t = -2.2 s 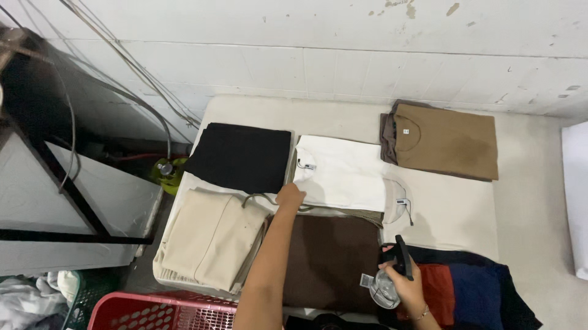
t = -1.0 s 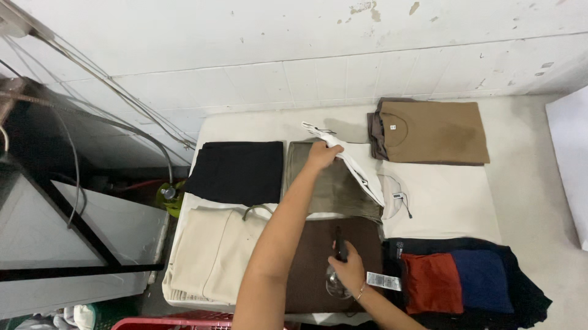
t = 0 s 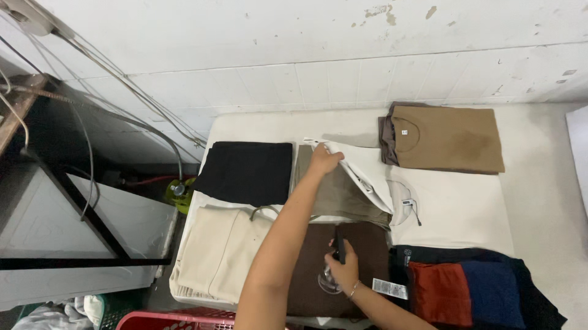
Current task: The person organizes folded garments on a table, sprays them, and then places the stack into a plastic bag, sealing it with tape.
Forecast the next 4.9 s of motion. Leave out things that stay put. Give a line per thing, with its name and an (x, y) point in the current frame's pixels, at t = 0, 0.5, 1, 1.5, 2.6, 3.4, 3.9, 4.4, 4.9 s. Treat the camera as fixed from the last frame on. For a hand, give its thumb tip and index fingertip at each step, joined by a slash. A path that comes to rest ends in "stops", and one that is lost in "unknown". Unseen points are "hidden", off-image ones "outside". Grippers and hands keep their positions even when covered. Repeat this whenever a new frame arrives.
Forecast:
clear spray bottle with black trigger: (333, 268) (340, 264) (295, 248) (274, 227) (269, 248) (269, 297) (294, 313) (283, 314) (307, 323)
folded white T-shirt: (358, 172) (353, 175) (342, 182) stops
left hand: (343, 161)/(335, 156) (333, 174)/(326, 161) (240, 227)/(233, 217) (209, 187)/(209, 184) (216, 157)/(212, 150) (222, 291)/(218, 295) (210, 254)/(204, 252) (212, 246)/(204, 241) (225, 285)/(214, 284)
right hand: (331, 259)/(331, 249) (342, 254)/(346, 246) (288, 243)/(285, 237) (274, 224)/(271, 218) (274, 242)/(271, 236) (265, 298)/(258, 290) (293, 308)/(284, 299) (280, 310)/(276, 299) (305, 313)/(295, 305)

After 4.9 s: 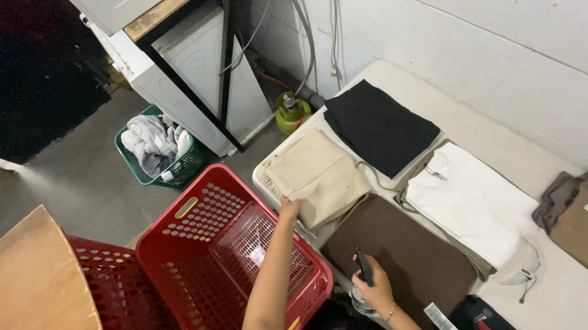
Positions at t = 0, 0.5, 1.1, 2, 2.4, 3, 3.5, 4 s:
clear spray bottle with black trigger: (363, 288) (356, 275) (345, 268) outside outside outside stops
dark clothes pile with red and blue pieces: (480, 316) (480, 316) (480, 316) (480, 316) (480, 316) outside outside outside
left hand: (303, 203)/(294, 196) (319, 169)/(307, 163) (331, 165)/(320, 155) (356, 249)/(346, 231) (405, 284)/(404, 274) outside outside outside
right hand: (358, 278)/(354, 265) (349, 269)/(348, 258) (339, 264)/(340, 254) outside outside outside outside outside

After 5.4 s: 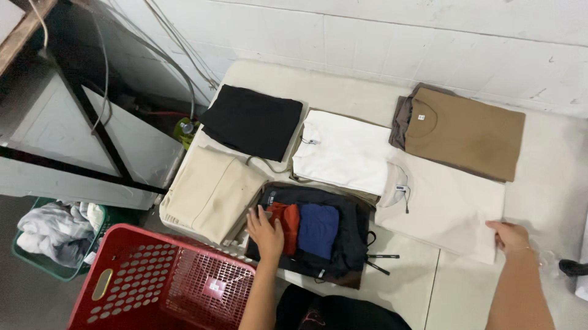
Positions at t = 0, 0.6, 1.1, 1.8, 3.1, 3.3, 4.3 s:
folded white T-shirt: (343, 151) (343, 151) (343, 151) (343, 151) (342, 144) (324, 151) (310, 231)
folded olive garment: (354, 193) (354, 193) (354, 193) (354, 193) (354, 177) (389, 163) (366, 243)
dark clothes pile with red and blue pieces: (308, 231) (308, 232) (304, 264) (304, 264) (304, 264) (304, 264) hidden
folded cream T-shirt: (441, 204) (443, 176) (309, 205) (315, 219) (317, 224) (317, 224) hidden
left hand: (276, 227)/(260, 212) (270, 232)/(273, 222) (223, 209)/(247, 211) (273, 230)/(265, 210) (301, 146)/(293, 145) (270, 152)/(264, 152) (263, 215)/(264, 222)
right hand: (487, 226)/(502, 229) (465, 175)/(464, 156) (369, 214)/(370, 191) (354, 243)/(367, 219) (380, 141)/(389, 142) (378, 157)/(390, 148) (380, 235)/(377, 236)

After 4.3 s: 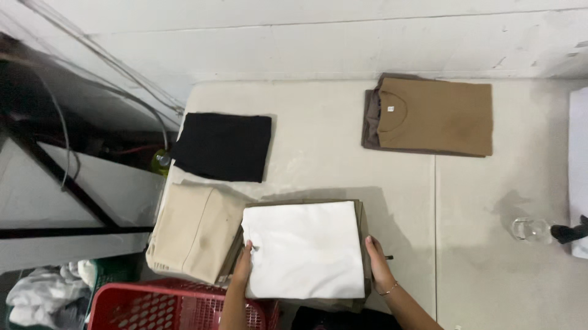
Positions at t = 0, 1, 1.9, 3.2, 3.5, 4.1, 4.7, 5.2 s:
folded white T-shirt: (303, 250) (378, 229) (378, 229) (378, 229) (378, 229) hidden hidden hidden
folded olive garment: (360, 252) (435, 258) (435, 258) (435, 258) (435, 258) (435, 258) hidden hidden
folded beige trousers: (197, 229) (197, 229) (197, 229) (219, 222) (231, 227) (274, 203) (407, 203) (409, 217)
folded tan and gray-brown T-shirts: (432, 116) (435, 113) (399, 199) stops
left hand: (251, 246)/(255, 251) (402, 113)/(371, 120) (341, 198)/(345, 198) (212, 261)/(208, 267) (214, 262)/(225, 264) (259, 259)/(280, 253) (362, 212)/(334, 200) (327, 209)/(320, 196)
right hand: (371, 243)/(370, 241) (476, 124)/(483, 128) (465, 202)/(463, 188) (264, 248)/(267, 237) (230, 245)/(241, 236) (251, 234)/(269, 188) (446, 226)/(467, 204) (465, 222)/(485, 205)

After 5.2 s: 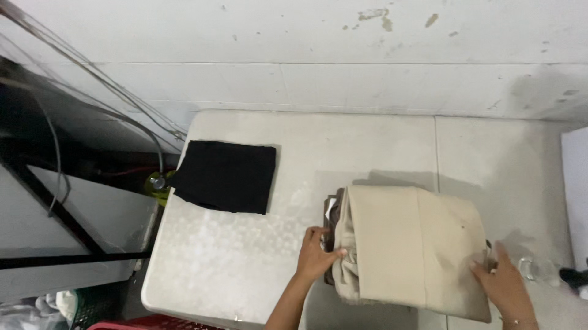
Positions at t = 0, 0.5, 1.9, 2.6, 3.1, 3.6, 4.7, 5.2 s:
clear spray bottle with black trigger: (546, 271) (546, 271) (546, 271) (549, 285) outside outside outside outside
folded black trousers: (225, 175) (228, 173) (400, 248) (387, 242) (387, 242) (375, 239) (436, 222) (451, 229)
folded beige trousers: (413, 249) (429, 237) (429, 237) (429, 237) (429, 237) (438, 223) hidden hidden
left hand: (339, 248)/(330, 231) (249, 198)/(250, 199) (332, 275)/(317, 260) outside/(336, 323) (312, 303)/(311, 290) (329, 302)/(321, 296) (442, 304)/(424, 288) (379, 276)/(368, 262)
right hand: (479, 264)/(497, 246) (307, 201)/(306, 193) (505, 275)/(515, 264) (553, 294)/(581, 266) outside outside outside outside

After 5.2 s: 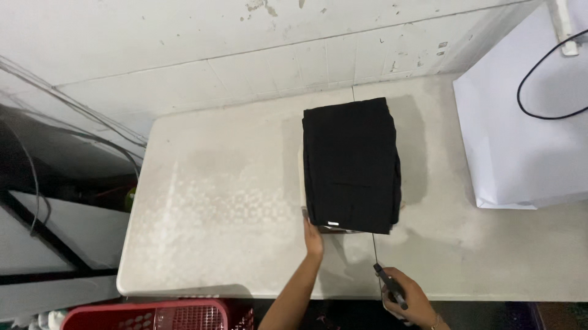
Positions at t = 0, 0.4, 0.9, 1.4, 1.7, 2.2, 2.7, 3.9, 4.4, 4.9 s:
clear spray bottle with black trigger: (393, 295) (389, 299) (311, 253) (390, 290) (445, 207) (441, 186) stops
folded black trousers: (352, 166) (360, 168) (360, 168) (360, 168) (360, 168) (374, 159) (400, 138) stops
folded beige trousers: hidden (315, 193) (315, 193) (315, 193) (315, 193) (393, 156) (408, 148) stops
left hand: (312, 224)/(306, 217) (335, 280)/(342, 274) (288, 275)/(292, 270) (301, 259)/(307, 256) (359, 255)/(368, 261) (346, 233)/(348, 236) (382, 250)/(371, 248) outside outside outside
right hand: (384, 298)/(379, 279) (376, 304)/(380, 291) (301, 269)/(308, 249) (374, 288)/(397, 273) (431, 208)/(464, 199) (497, 223)/(501, 211) outside outside outside outside

